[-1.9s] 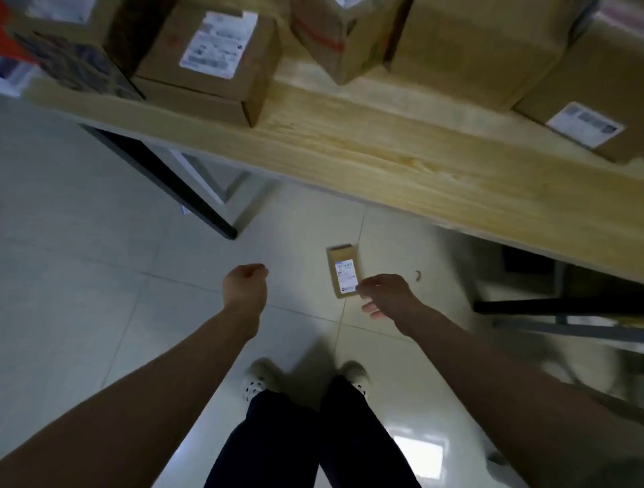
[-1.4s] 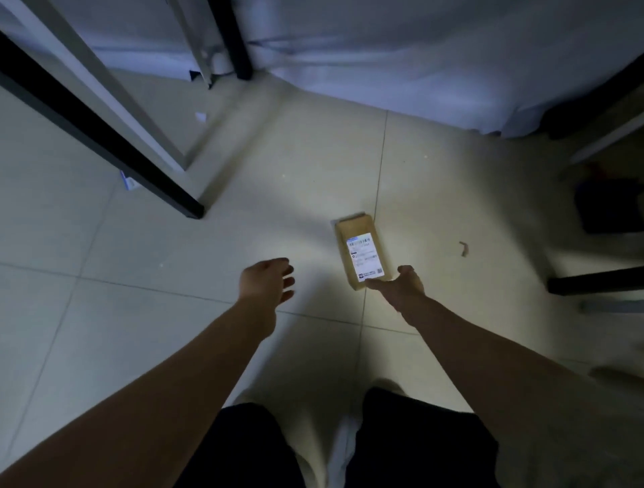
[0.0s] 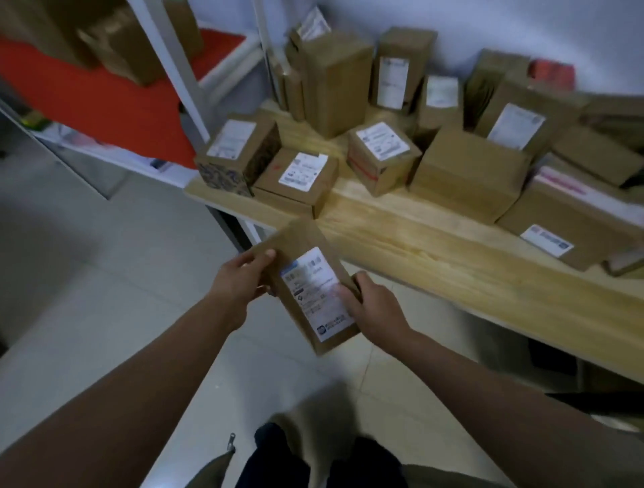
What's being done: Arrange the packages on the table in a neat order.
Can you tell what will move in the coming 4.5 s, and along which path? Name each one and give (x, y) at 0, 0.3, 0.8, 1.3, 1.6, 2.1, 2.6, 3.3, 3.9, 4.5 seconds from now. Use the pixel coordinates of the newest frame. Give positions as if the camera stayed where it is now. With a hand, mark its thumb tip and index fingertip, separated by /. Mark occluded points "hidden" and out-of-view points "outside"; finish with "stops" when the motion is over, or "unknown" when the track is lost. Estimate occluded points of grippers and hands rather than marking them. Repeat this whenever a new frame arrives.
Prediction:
flat cardboard box with blue-cornered label: (310, 286) (373, 252) (374, 220) (369, 227) stops
flat cardboard box with red smudge: (297, 179) (297, 179) (297, 179) (299, 182) (296, 191) (292, 193) stops
small cardboard box with red stripe and 003 label: (382, 156) (382, 156) (382, 156) (379, 154) (368, 169) (379, 158) stops
large taped cardboard box with blue-tabbed label: (335, 83) (335, 83) (335, 83) (335, 83) (335, 83) (339, 80) (358, 77) (344, 72) (315, 94) (281, 100)
left hand: (274, 252)/(269, 253) (300, 231)/(298, 235) (323, 187)/(323, 176) (316, 189)/(316, 152) (314, 170)/(310, 157) (345, 70)/(311, 24) (337, 90)/(354, 52) (312, 13)/(322, 50) (270, 108)/(264, 111) (269, 83)/(258, 57)
right hand: (334, 285)/(349, 296) (397, 240)/(401, 263) (378, 232)/(413, 219) (362, 162)/(406, 119) (371, 184)/(377, 129) (361, 102)/(378, 85) (380, 34)/(378, 76) (375, 90)/(361, 29) (336, 94)/(331, 36) (304, 69)/(310, 72)

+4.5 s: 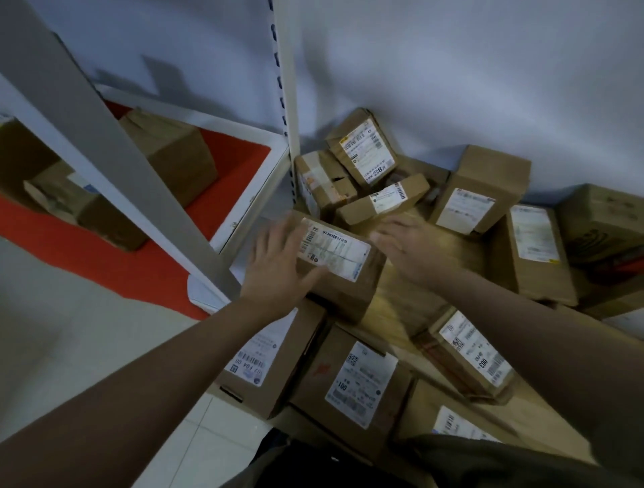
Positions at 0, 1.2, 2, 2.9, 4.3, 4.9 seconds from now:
thin cardboard mailer with wraparound label: (383, 200) (456, 200) (435, 262) (421, 265) stops
small cardboard box with whitish tape: (322, 182) (322, 182) (328, 182) (364, 179) (347, 199) (352, 198)
small box with blue handwriting: (423, 173) (423, 173) (423, 173) (423, 173) (410, 172) (406, 180)
left hand: (326, 263)/(306, 217) (412, 231)/(409, 225) (354, 198)/(346, 188) (357, 168)/(357, 141) (350, 219)/(359, 188) (383, 158)/(375, 176)
right hand: (372, 236)/(372, 227) (494, 248)/(496, 211) (488, 260)/(492, 251) (390, 188)/(412, 189) (409, 193)/(424, 164) (414, 205)/(426, 181)

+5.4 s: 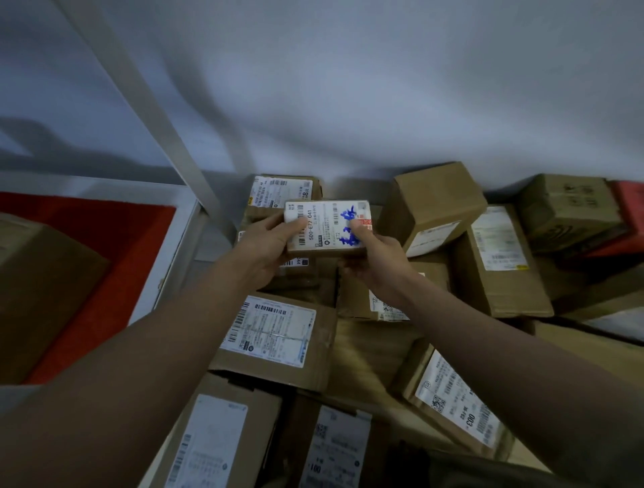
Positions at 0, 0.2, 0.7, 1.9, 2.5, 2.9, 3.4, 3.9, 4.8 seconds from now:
thin cardboard mailer with wraparound label: (377, 297) (377, 297) (377, 297) (377, 297) (377, 297) (377, 297) (398, 294) (390, 292) (401, 333)
small box with blue handwriting: (328, 227) (354, 217) (357, 212) stops
medium cardboard box with white label: (433, 208) (433, 208) (433, 208) (446, 220) (447, 283) (442, 248) (526, 227) (464, 238) (377, 262)
left hand: (305, 222)/(304, 215) (304, 217)/(299, 210) (305, 234)/(298, 225) (448, 252)/(407, 219) (415, 207)/(386, 241) (406, 245)/(389, 249) (414, 309)/(402, 280) (391, 325)/(405, 306) (372, 293)/(362, 243)
right hand: (351, 224)/(343, 237) (373, 220)/(368, 233) (364, 232)/(380, 222) (536, 257)/(483, 257) (496, 351)/(556, 268) (529, 290)/(576, 236) (581, 255)/(580, 251) (507, 245)/(508, 247) (416, 257)/(413, 268)

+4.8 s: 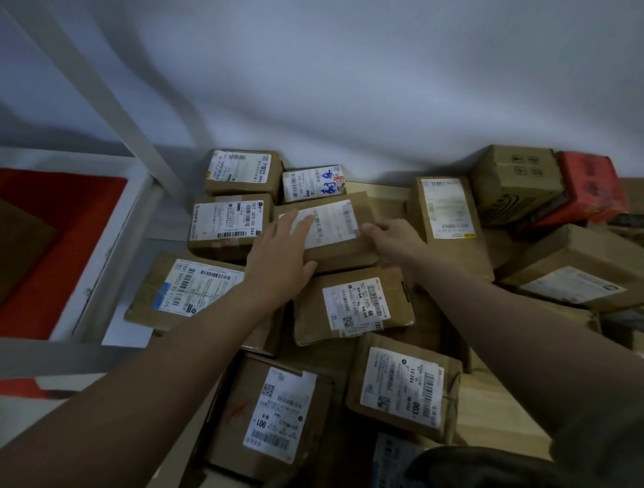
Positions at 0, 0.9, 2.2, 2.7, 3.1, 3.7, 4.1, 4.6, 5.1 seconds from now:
medium cardboard box with white label: (327, 231) (309, 232) (303, 237) stops
long cardboard box with yellowish label: (451, 223) (402, 191) (393, 187) stops
wide flat cardboard box with yellow-tabbed label: (574, 270) (574, 270) (531, 245) (547, 241) (464, 238) (465, 260) stops
large plain cardboard box with blue-cornered label: (540, 353) (540, 353) (540, 353) (540, 353) (540, 353) (540, 353) (525, 344) outside outside
left hand: (318, 260)/(310, 212) (357, 274)/(354, 236) (495, 260)/(480, 253) (416, 259)/(401, 261) (393, 276)/(381, 265) (413, 281)/(402, 270) (431, 295)/(411, 277) (564, 336)/(517, 347) outside/(572, 339)
right hand: (363, 226)/(363, 238) (416, 237)/(425, 173) outside/(631, 224) outside (523, 219)/(535, 197) (486, 342)/(506, 261) (505, 385)/(496, 284) outside/(616, 283) outside

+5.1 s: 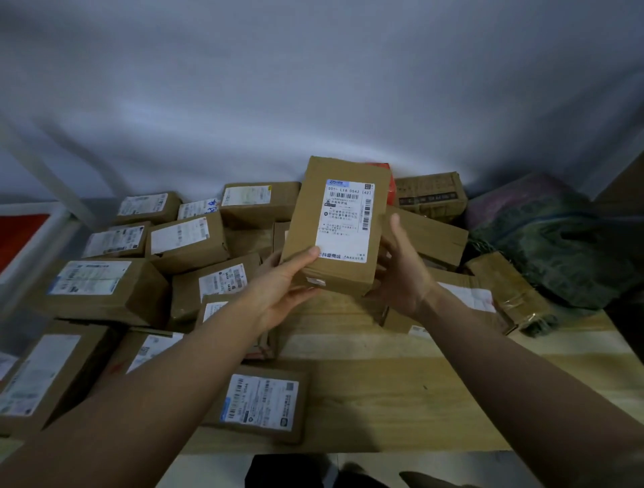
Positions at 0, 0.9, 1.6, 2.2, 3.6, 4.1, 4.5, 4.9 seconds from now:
large plain cardboard box with blue-cornered label: (337, 225) (311, 315) (310, 308) stops
cardboard box with red and white tape: (458, 304) (458, 304) (439, 304) (444, 296) (401, 430) (363, 417) (350, 407) (351, 403)
left hand: (320, 255)/(309, 249) (277, 312)/(270, 301) (344, 323)/(341, 311) (356, 309)/(347, 310) (338, 411)/(327, 388) (323, 421)/(318, 402) (300, 379)/(298, 367) (354, 313)/(357, 307)
right hand: (388, 220)/(357, 243) (339, 305)/(346, 292) (432, 330)/(439, 268) (449, 282)/(436, 283) (410, 403)/(416, 407) (371, 409)/(411, 396) (406, 405)/(427, 397) (438, 330)/(464, 304)

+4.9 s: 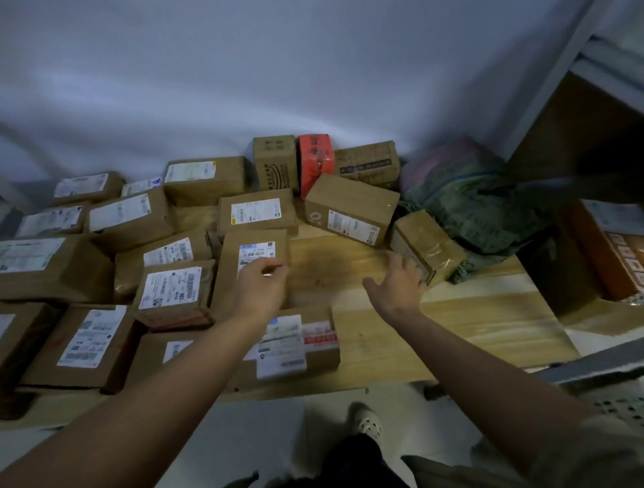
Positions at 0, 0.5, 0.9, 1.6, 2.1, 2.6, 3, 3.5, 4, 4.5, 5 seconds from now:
small cardboard box with glossy tape: (427, 247) (425, 246) (398, 232) (328, 280) stops
long cardboard box with round logo: (350, 209) (350, 209) (350, 209) (350, 209) (353, 205) (343, 206) (356, 202) (339, 233) stops
cardboard box with black printed band: (366, 165) (366, 165) (366, 165) (366, 165) (366, 165) (366, 165) (366, 165) (366, 165) (364, 166) (351, 168) (370, 155)
left hand: (282, 262)/(287, 258) (354, 235)/(350, 233) (381, 213)/(377, 224) (270, 253)/(267, 251) (290, 235)/(294, 237) (308, 216)/(292, 218) (322, 181)/(323, 190) (316, 216)/(303, 203) (328, 221)/(317, 207) (328, 223)/(315, 210) (329, 202)/(315, 200)
right hand: (366, 276)/(389, 253) (427, 242)/(457, 231) (435, 213)/(425, 229) (353, 257)/(350, 271) (364, 238)/(386, 203) (359, 218)/(374, 181) (391, 170)/(376, 182) (365, 214)/(369, 210) (363, 162)/(391, 147) (366, 154)/(385, 158) (371, 150)/(402, 121)

